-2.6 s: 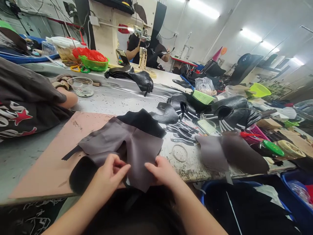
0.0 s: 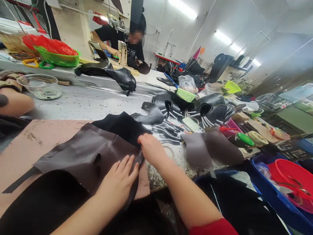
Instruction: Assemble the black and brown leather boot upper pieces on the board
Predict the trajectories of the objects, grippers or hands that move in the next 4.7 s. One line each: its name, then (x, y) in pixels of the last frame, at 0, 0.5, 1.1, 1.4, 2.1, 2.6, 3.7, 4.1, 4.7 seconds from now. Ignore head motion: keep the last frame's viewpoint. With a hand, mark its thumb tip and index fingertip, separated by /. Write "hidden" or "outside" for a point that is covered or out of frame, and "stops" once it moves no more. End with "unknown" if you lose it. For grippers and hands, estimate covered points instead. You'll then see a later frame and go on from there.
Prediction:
brown and black leather boot upper: (95, 157) (94, 164) (94, 166) (92, 171) (103, 168) (109, 175) (100, 183) (101, 179) (102, 175)
left hand: (127, 177)/(138, 165) (127, 192)/(123, 170) outside/(127, 199) (98, 233)/(112, 199) (90, 167)/(101, 155) (85, 195)/(105, 178) (82, 218)/(98, 185) (79, 230)/(101, 189) (86, 196)/(104, 175)
right hand: (138, 152)/(134, 147) (122, 170)/(119, 155) (126, 154)/(131, 140) (116, 232)/(108, 193) (139, 205)/(124, 194) (135, 216)/(130, 199) (115, 198)/(106, 185) (114, 201)/(103, 185) (109, 188)/(103, 179)

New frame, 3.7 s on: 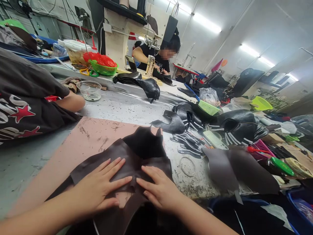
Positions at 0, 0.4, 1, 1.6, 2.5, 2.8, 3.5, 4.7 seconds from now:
brown and black leather boot upper: (131, 176) (133, 173) (134, 169) (133, 176) (131, 178) (131, 182) (133, 175) (133, 177)
left hand: (116, 204)/(129, 178) (118, 213)/(133, 182) (122, 185)/(136, 170) (128, 188)/(133, 176) (124, 198)/(132, 184) (126, 195)/(132, 181) (126, 186)/(133, 172) (121, 197)/(134, 178)
right hand: (144, 194)/(137, 180) (143, 196)/(134, 179) (141, 183)/(135, 173) (140, 167)/(136, 160) (134, 175)/(134, 168) (139, 174)/(137, 177) (138, 180)/(132, 168) (141, 199)/(131, 182)

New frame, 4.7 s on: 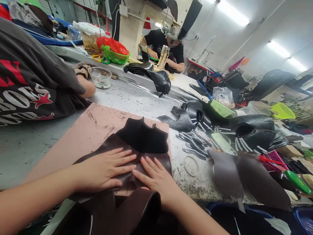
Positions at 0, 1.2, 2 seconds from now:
brown and black leather boot upper: (134, 166) (133, 179) (125, 165)

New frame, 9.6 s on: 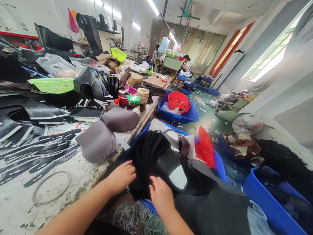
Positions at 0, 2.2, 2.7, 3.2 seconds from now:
black leather panel: (149, 160) outside outside outside
right hand: (154, 185)/(149, 178) outside outside outside

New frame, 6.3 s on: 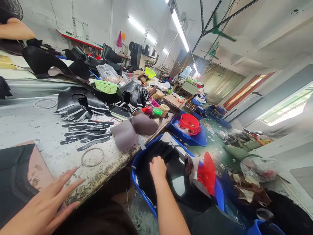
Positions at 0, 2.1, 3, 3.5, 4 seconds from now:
black leather panel: (154, 168) (155, 179) hidden outside outside
right hand: (152, 163)/(151, 162) (159, 145)/(156, 143) outside outside outside

